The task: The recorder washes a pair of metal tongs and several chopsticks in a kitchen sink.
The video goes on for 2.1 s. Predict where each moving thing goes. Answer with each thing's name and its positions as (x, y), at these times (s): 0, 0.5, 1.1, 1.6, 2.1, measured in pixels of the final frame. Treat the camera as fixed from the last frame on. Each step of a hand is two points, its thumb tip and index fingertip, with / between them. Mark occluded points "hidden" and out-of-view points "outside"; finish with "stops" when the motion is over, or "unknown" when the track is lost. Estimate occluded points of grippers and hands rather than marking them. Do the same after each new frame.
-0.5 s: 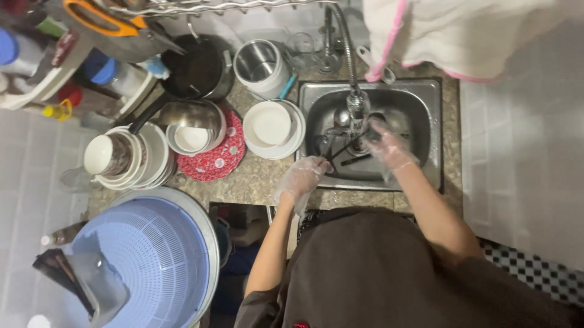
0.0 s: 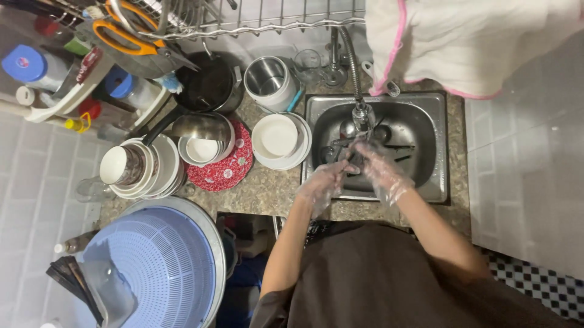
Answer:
black chopstick: (352, 156) (325, 147) (293, 153) (185, 204) outside
steel wool scrubber: (360, 153) (423, 110) (344, 169) (255, 184) (242, 211)
left hand: (345, 164)/(350, 176) (306, 162)/(304, 160) (266, 187)/(272, 186) (184, 254)/(196, 249) outside
right hand: (358, 147)/(356, 144) (410, 115)/(412, 106) (336, 181)/(334, 172) (253, 185)/(248, 177) (235, 210)/(234, 203)

